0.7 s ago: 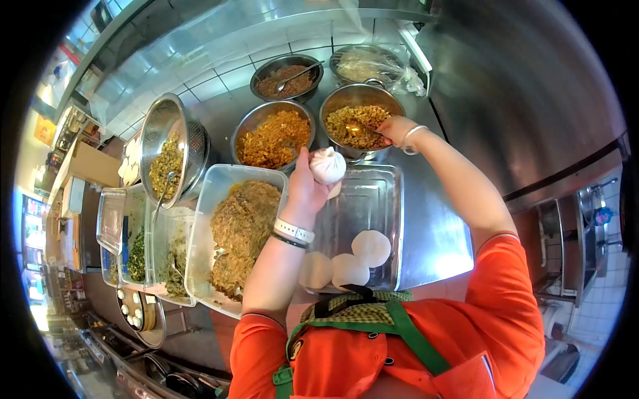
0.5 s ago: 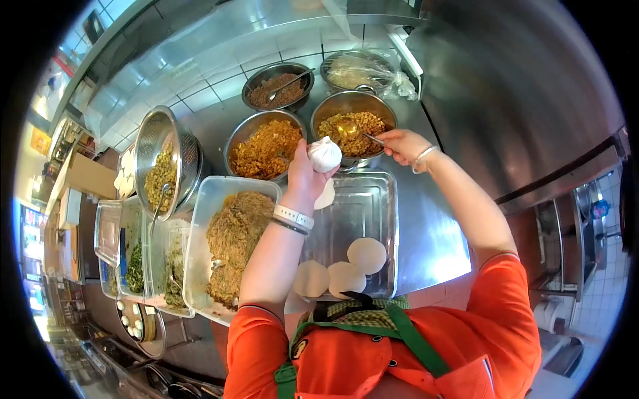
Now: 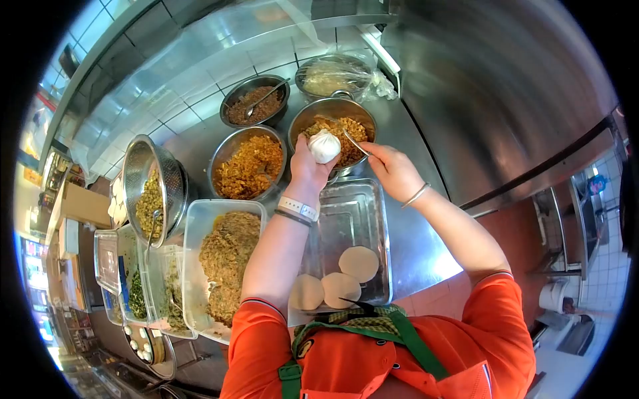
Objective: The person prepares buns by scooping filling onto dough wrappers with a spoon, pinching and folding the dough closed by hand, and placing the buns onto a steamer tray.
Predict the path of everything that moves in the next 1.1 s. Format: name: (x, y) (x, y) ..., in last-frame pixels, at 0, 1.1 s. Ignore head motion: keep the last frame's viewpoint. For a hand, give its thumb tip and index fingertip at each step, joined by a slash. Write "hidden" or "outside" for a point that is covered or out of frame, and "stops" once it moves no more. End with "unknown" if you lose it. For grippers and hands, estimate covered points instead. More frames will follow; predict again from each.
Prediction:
white pleated bun: (324, 147) (192, 302)
left hand: (301, 136)/(319, 132) (165, 294)/(178, 275)
right hand: (372, 159)/(364, 145) (204, 328)/(164, 277)

